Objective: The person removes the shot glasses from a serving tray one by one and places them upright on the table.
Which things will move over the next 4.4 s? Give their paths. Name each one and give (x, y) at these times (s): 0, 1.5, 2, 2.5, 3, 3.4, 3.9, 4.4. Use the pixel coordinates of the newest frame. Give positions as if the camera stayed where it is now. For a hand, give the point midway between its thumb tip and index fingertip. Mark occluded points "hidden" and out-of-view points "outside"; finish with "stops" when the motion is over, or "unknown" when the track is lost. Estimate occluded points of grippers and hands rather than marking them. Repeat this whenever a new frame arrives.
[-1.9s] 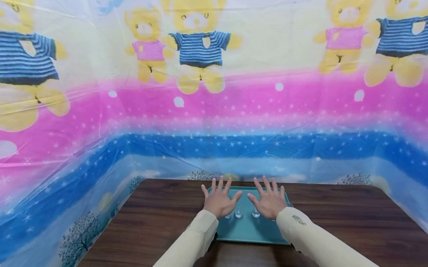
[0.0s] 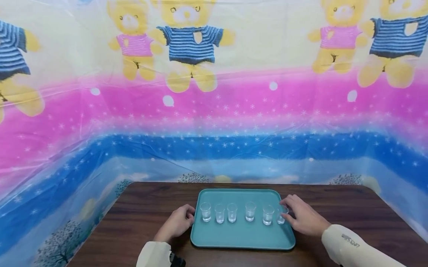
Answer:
clear shot glass: (282, 215) (287, 195) stops
clear shot glass: (267, 215) (267, 215) (267, 215) (268, 215) (277, 202) (293, 198) stops
right hand: (272, 206) (280, 185) (265, 191) (260, 203) (269, 195) (283, 190) (282, 192) (267, 193)

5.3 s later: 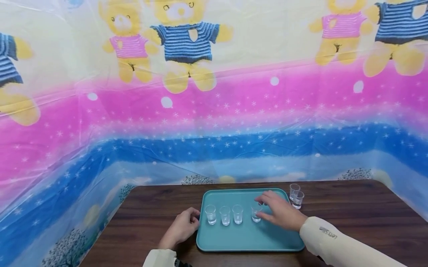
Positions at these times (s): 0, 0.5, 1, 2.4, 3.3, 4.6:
clear shot glass: (256, 213) (267, 210) (295, 205) hidden (300, 205) (300, 205)
clear shot glass: (237, 214) (237, 214) (237, 214) (237, 214) (238, 215) (287, 205)
right hand: (250, 204) (258, 202) (284, 197) (274, 196) (234, 205) (277, 198)

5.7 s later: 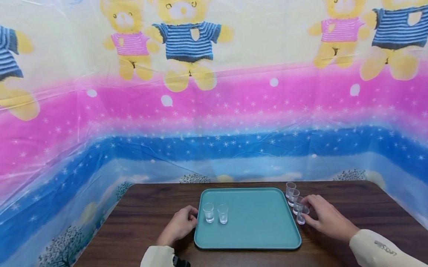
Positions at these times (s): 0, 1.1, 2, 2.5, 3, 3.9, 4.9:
clear shot glass: (223, 214) (223, 214) (223, 214) (231, 212) (248, 209) (286, 210) (306, 224)
right hand: (293, 206) (258, 198) (217, 206) (223, 204) (240, 201) (277, 202) (296, 214)

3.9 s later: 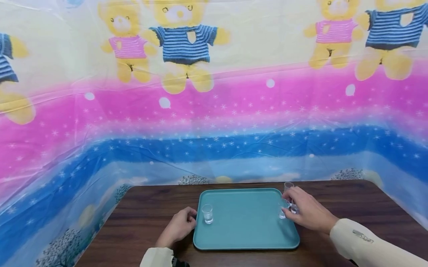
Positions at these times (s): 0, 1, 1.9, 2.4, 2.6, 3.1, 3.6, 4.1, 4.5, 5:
clear shot glass: (284, 210) (304, 223) hidden hidden hidden (305, 222) stops
clear shot glass: (207, 214) (207, 214) (207, 214) (207, 214) (207, 214) (207, 214) (208, 215) (208, 215) (214, 216) (239, 212)
right hand: (275, 202) (294, 214) (273, 206) (249, 203) (237, 203) (215, 203) (202, 205) (201, 206) (209, 206) (232, 203)

